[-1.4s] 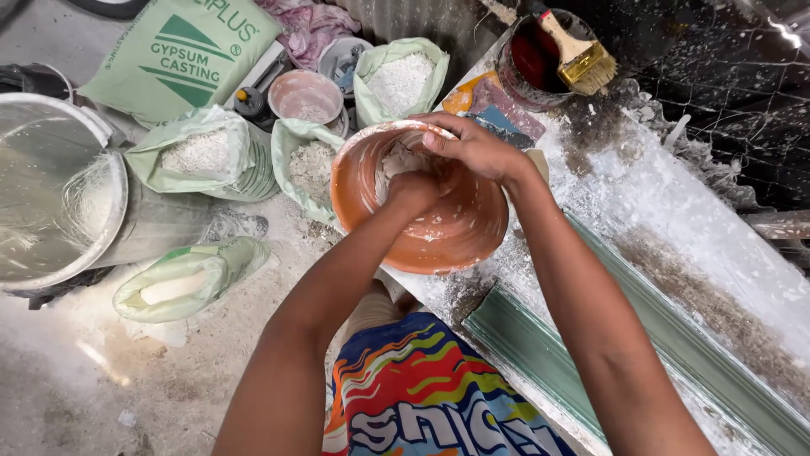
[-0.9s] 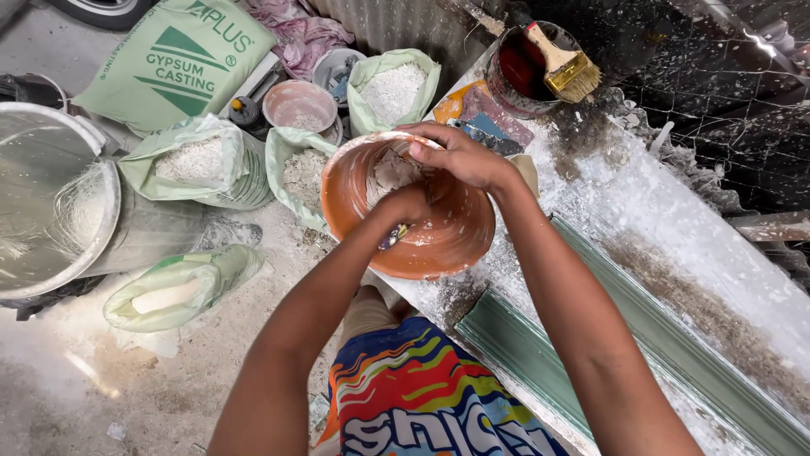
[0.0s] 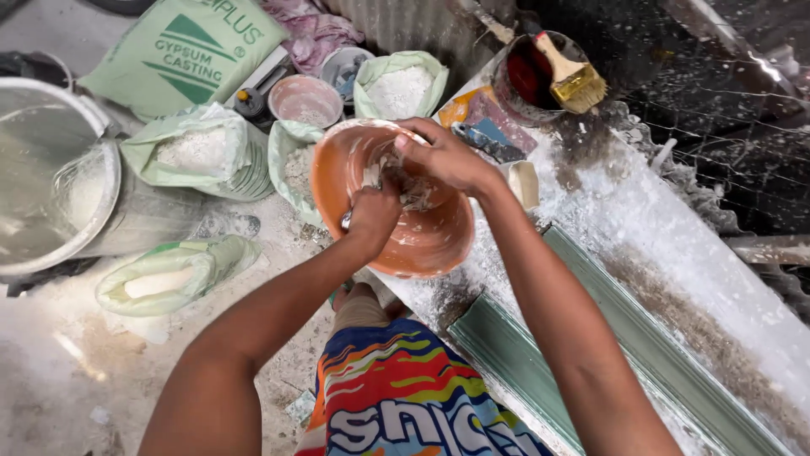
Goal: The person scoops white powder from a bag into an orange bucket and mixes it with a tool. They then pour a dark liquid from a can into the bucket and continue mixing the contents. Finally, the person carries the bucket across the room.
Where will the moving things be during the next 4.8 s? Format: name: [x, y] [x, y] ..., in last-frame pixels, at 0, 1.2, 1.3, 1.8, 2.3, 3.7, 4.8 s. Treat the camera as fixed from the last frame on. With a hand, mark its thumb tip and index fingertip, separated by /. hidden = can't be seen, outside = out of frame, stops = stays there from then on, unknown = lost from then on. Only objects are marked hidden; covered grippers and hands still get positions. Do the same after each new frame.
orange plastic bucket: [392, 199] [388, 198] [384, 195] [387, 188] [371, 169] [364, 146] [343, 143]
putty knife with purple and yellow handle: [362, 196] hidden hidden [348, 153] hidden hidden [318, 182]
left hand: [382, 204]/[388, 179] [403, 205]/[401, 201] [410, 188]/[406, 181] [382, 164]/[377, 165] [357, 183]/[357, 186] [328, 168]/[330, 169] [336, 180]/[331, 181]
right hand: [395, 139]/[392, 128] [391, 136]/[392, 125] [393, 134]/[395, 124] [392, 117]/[389, 115] [380, 93]/[383, 95] [389, 76]/[393, 82] [354, 76]/[367, 78]

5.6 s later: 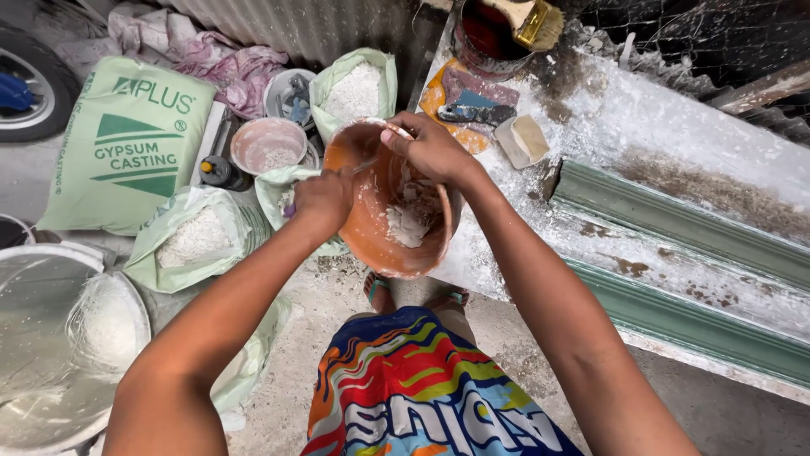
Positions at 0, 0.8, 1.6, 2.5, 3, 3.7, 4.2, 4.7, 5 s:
orange plastic bucket: [390, 199] [430, 200] [450, 209] [470, 235] [460, 225] [455, 217] [454, 218] [453, 216] [441, 212]
putty knife with purple and yellow handle: [329, 186] [370, 190] [462, 185] [468, 239] [474, 236] [477, 244] [492, 253] [427, 245] [426, 236]
left hand: [344, 186]/[340, 180] [366, 200]/[366, 197] [455, 206]/[456, 204] [456, 253]/[452, 256] [471, 242]/[470, 235] [481, 219]/[478, 225] [480, 228]/[480, 232] [471, 196]/[470, 193] [464, 206]/[462, 189]
right hand: [380, 135]/[383, 132] [471, 155]/[475, 147] [514, 176]/[516, 157] [503, 177]/[496, 168] [514, 190]/[531, 172] [480, 164]/[467, 149] [470, 162]/[452, 153] [441, 163]/[421, 159] [430, 151]/[414, 151]

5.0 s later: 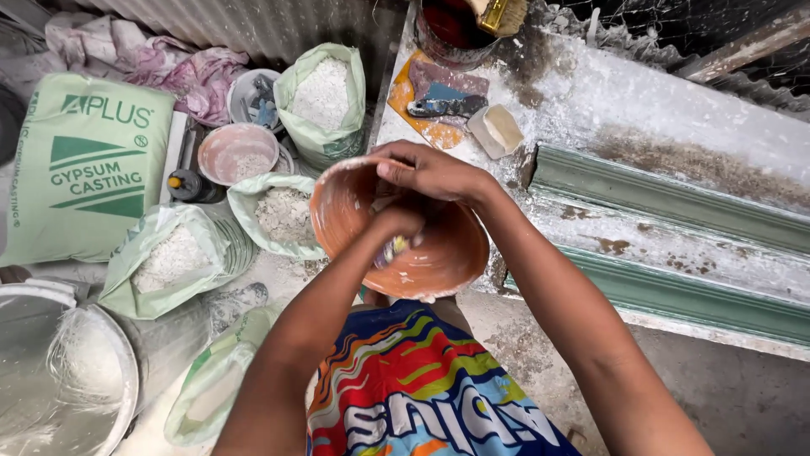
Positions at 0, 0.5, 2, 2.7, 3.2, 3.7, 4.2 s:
orange plastic bucket: [399, 229] [398, 232] [390, 227] [388, 227] [387, 218] stops
left hand: [430, 212]/[428, 193] [438, 210]/[430, 194] [418, 212]/[417, 203] [397, 205]/[395, 206] [378, 202]/[377, 203] [396, 218]/[399, 216] [385, 205]/[385, 200]
right hand: [378, 169]/[365, 167] [365, 175]/[355, 173] [379, 163]/[369, 159] [392, 165]/[386, 156] [415, 160]/[410, 150] [407, 169]/[406, 154] [415, 162]/[411, 147]

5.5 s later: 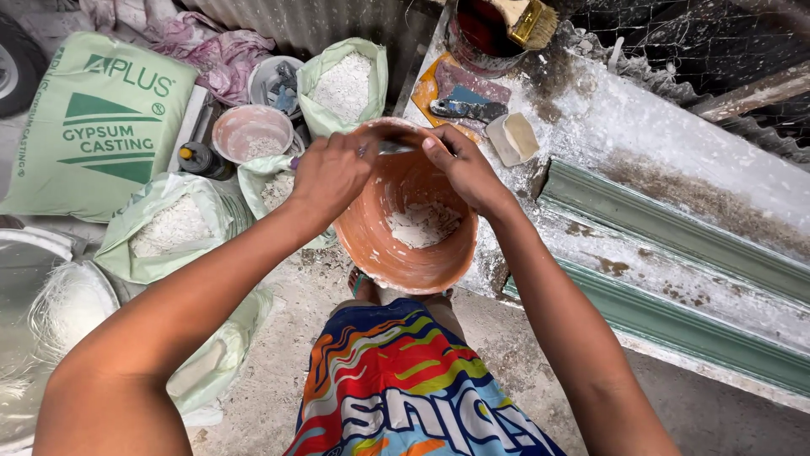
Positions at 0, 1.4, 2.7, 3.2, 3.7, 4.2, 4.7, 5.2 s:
orange plastic bucket: [404, 206] [440, 223] [443, 249] [421, 246] [415, 244] [401, 232] [394, 222] [388, 214]
putty knife with purple and yellow handle: [348, 152] [458, 177] [460, 240] [441, 267] hidden hidden hidden [327, 199]
left hand: [352, 164]/[357, 148] [460, 213]/[456, 207] [466, 221]/[466, 226] [451, 226]/[457, 229] [430, 243]/[431, 236] [397, 253]/[397, 252] [373, 256]/[385, 249] [345, 221]/[344, 218]
right hand: [426, 140]/[417, 139] [520, 183]/[499, 176] [503, 234]/[504, 203] [468, 216]/[458, 194] [441, 200]/[430, 179] [412, 185]/[399, 162] [405, 176]/[396, 152] [404, 169]/[398, 140]

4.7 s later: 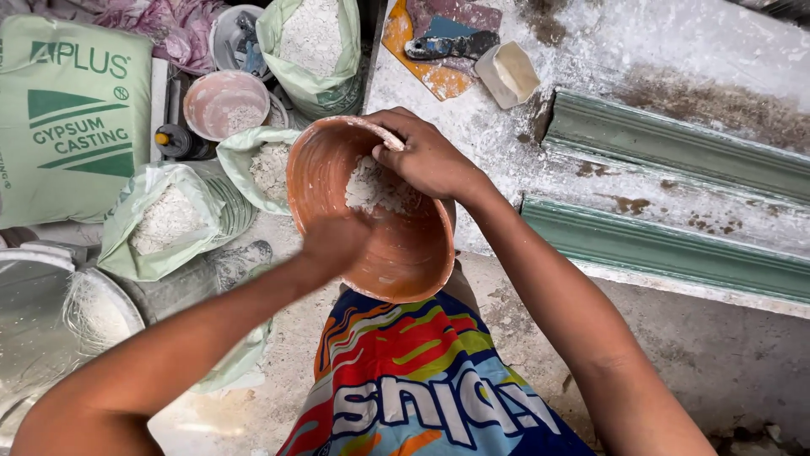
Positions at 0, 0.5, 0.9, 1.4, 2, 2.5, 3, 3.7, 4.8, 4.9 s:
orange plastic bucket: [371, 209] [364, 199] [371, 198] [518, 226] [365, 241] [238, 189] [170, 185] [334, 144] [570, 189] [570, 189]
putty knife with purple and yellow handle: hidden [283, 204] [286, 202] [386, 127] [398, 154] [398, 154] [398, 154] hidden [444, 108] [441, 111]
left hand: [361, 239]/[374, 228] [324, 207]/[323, 203] [306, 194]/[305, 183] [403, 122]/[404, 120] [269, 250]/[308, 228] [176, 288]/[163, 255] [238, 238]/[144, 198] [288, 205]/[207, 153] [460, 142]/[431, 142] [447, 142]/[424, 144]
right hand: [374, 154]/[361, 126] [373, 145]/[361, 110] [397, 144]/[383, 110] [578, 244]/[587, 208] [489, 197]/[454, 189] [333, 151]/[302, 149] [289, 124]/[244, 120] [450, 116]/[408, 117] [650, 200]/[636, 167] [647, 197]/[635, 160]

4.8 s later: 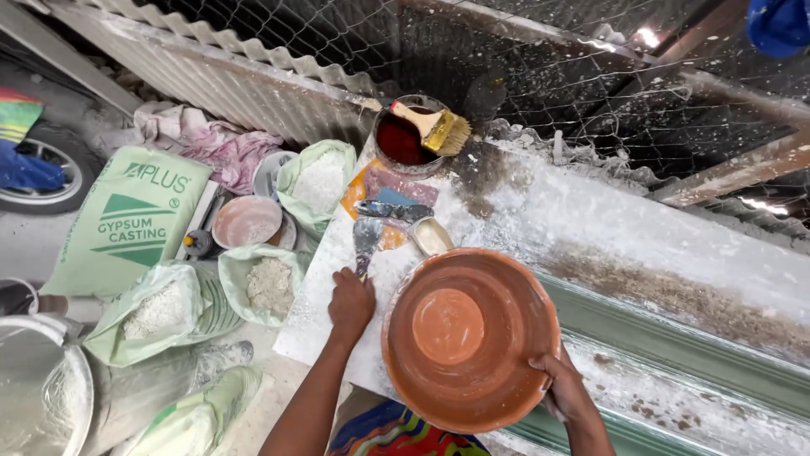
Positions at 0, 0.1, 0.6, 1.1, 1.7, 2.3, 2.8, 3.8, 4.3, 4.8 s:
orange plastic bucket: [471, 339] [467, 340] [426, 323] [419, 327] [418, 320] [417, 315] [418, 314] [341, 298] [326, 283] [330, 279]
putty knife with purple and yellow handle: [363, 253] [363, 255] [412, 186] [424, 192] stops
wide paintbrush with wooden handle: [434, 128] [434, 128] [434, 128] [434, 128] [425, 100] [425, 96] [412, 112] [218, 254] hidden hidden
left hand: [377, 282]/[353, 278] [366, 280]/[349, 279] [387, 190]/[387, 183] [416, 146]/[412, 147] [433, 86]/[430, 90] [428, 105]/[426, 96] [419, 125]/[421, 109] [215, 258]/[231, 246] [364, 271]/[362, 267] [357, 287]/[357, 285]
right hand: [536, 365]/[536, 329] [531, 361]/[533, 322] [492, 339]/[494, 302] [485, 333]/[485, 300] [482, 323]/[482, 294] [482, 325]/[481, 298] [481, 322]/[479, 297] [395, 337]/[412, 286] [371, 343]/[380, 291] [374, 344]/[386, 296]

